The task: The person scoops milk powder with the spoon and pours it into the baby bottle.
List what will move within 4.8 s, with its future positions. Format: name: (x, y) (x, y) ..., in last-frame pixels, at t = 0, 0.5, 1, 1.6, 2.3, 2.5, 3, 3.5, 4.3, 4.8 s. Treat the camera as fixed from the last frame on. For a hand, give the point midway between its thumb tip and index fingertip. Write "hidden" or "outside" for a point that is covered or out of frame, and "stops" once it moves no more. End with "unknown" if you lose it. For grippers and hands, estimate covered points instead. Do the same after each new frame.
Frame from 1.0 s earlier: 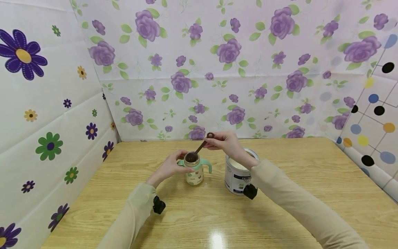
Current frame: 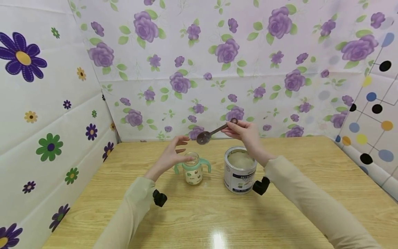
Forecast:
dark brown spoon: (215, 131) (239, 129) (250, 140) (250, 149) (244, 152) (242, 155) (241, 157) (243, 158) (246, 156) (248, 151)
left hand: (190, 147) (203, 146) (222, 153) (229, 159) stops
right hand: (224, 124) (249, 122) (256, 130) (253, 139) (245, 145) (242, 149) (240, 151) (243, 150) (248, 147) (253, 143)

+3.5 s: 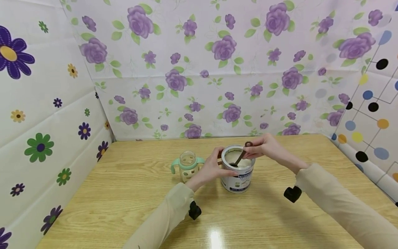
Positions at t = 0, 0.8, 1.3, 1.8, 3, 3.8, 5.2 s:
dark brown spoon: (240, 157) (243, 155) (245, 150) (247, 150) (247, 148) (245, 140) (208, 137)
left hand: (229, 159) (229, 159) (229, 159) (229, 159) (229, 159) (216, 147) (183, 154)
right hand: (240, 149) (245, 146) (250, 142) (253, 141) (255, 139) (255, 132) (216, 129)

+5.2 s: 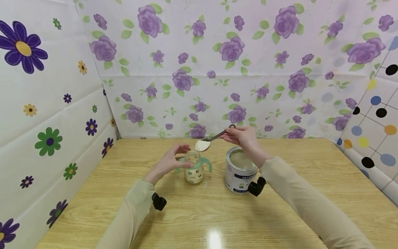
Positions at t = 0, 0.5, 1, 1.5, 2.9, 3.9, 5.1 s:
dark brown spoon: (214, 138) (207, 142) (204, 142) (201, 145) (202, 152) (202, 151) (205, 144)
right hand: (222, 129) (215, 132) (211, 132) (205, 134) (206, 144) (208, 144) (212, 136)

